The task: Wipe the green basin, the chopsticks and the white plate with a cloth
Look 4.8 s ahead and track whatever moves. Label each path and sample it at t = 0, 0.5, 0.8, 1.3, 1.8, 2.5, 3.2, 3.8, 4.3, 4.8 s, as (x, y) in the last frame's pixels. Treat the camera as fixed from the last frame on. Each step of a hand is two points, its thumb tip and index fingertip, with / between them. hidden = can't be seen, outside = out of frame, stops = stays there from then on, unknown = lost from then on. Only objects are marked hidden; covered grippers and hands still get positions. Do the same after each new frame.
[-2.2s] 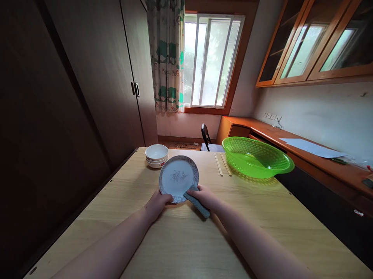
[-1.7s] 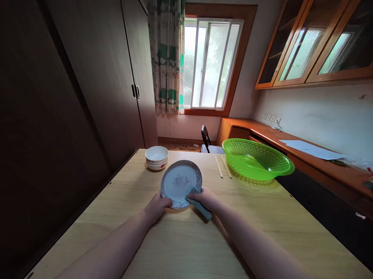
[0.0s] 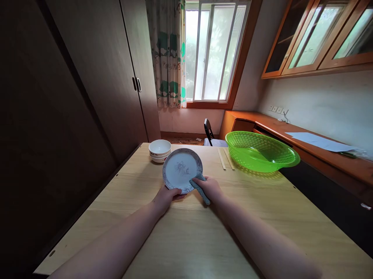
left hand: (183, 190)/(184, 180) (183, 191)/(183, 180) (181, 191)/(183, 182) (180, 191)/(182, 182) (179, 192)/(181, 188) (176, 191)/(178, 189) (183, 190)/(184, 182) (180, 191)/(183, 184) (180, 191)/(182, 185) (179, 191)/(181, 187)

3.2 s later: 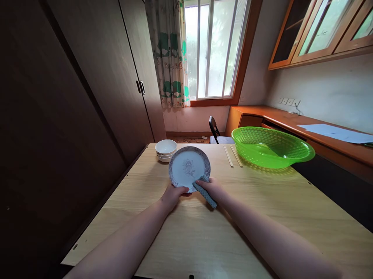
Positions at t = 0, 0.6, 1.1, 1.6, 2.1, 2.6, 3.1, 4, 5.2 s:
blue-grey cloth: (205, 192) (208, 189) (207, 189) (207, 192) (208, 191) (208, 192) (202, 195) (209, 186) (210, 190)
left hand: (190, 188)/(190, 180) (187, 189)/(190, 182) (187, 189)/(189, 183) (186, 189)/(188, 185) (185, 188)/(186, 186) (183, 187)/(184, 188) (190, 188)/(189, 187) (185, 188)/(185, 188) (183, 187)/(182, 189)
right hand: (196, 180)/(196, 181) (200, 176)/(200, 178) (200, 176)/(200, 176) (197, 180)/(197, 179) (198, 179)/(198, 179) (197, 181)/(196, 180) (195, 180)/(193, 181) (201, 175)/(201, 177) (200, 179)/(200, 181)

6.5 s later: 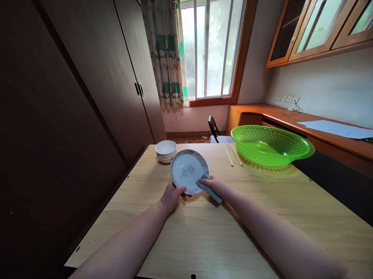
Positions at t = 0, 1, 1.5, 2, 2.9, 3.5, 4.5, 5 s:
right hand: (198, 180)/(197, 181) (199, 175)/(198, 177) (202, 174)/(201, 176) (200, 175)/(198, 179) (198, 178)/(198, 182) (198, 178)/(198, 183) (201, 174)/(200, 179) (203, 173)/(204, 179)

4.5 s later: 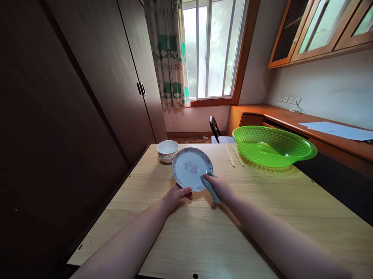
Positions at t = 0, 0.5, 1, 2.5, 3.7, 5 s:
left hand: (191, 188)/(194, 185) (187, 190)/(189, 189) (184, 188)/(184, 189) (189, 189)/(190, 177) (184, 189)/(188, 183) (186, 187)/(189, 181)

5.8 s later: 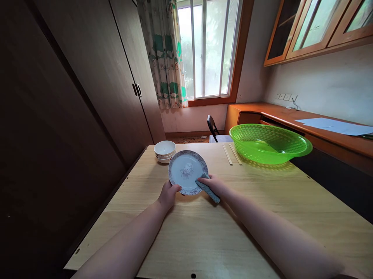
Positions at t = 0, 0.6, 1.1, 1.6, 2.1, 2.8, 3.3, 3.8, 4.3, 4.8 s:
left hand: (181, 187)/(184, 185) (178, 176)/(184, 175) (183, 186)/(185, 173) (180, 188)/(183, 181) (179, 183)/(180, 182) (186, 187)/(189, 174) (183, 188)/(187, 175) (182, 188)/(186, 174) (182, 183)/(185, 173) (181, 186)/(181, 170)

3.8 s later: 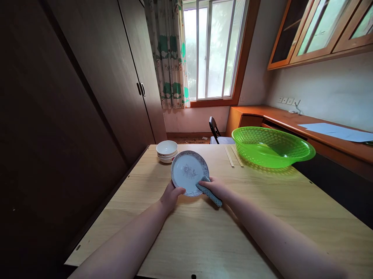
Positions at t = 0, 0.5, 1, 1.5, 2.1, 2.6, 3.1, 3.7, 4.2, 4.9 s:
white plate with patterned rim: (190, 173) (190, 174) (189, 170) (191, 174) (191, 176) (192, 180) (199, 188) (198, 186) (203, 190) (202, 191)
blue-grey cloth: (209, 193) (210, 189) (208, 191) (210, 189) (210, 189) (208, 180) (194, 190) (190, 193) (194, 193) (202, 183)
left hand: (184, 188)/(188, 174) (184, 183)/(187, 173) (183, 186)/(183, 170) (179, 186)/(182, 175) (179, 178)/(183, 174) (180, 178)/(185, 177) (179, 177)/(191, 179) (178, 177)/(190, 181) (187, 182)/(195, 183) (187, 184)/(197, 183)
right hand: (199, 182)/(198, 182) (201, 178)/(199, 180) (199, 180)/(198, 181) (200, 179)/(200, 178) (201, 178)/(201, 179) (210, 172)/(210, 170) (194, 188)/(192, 185) (191, 202)/(183, 200) (194, 198)/(183, 195) (202, 180)/(194, 173)

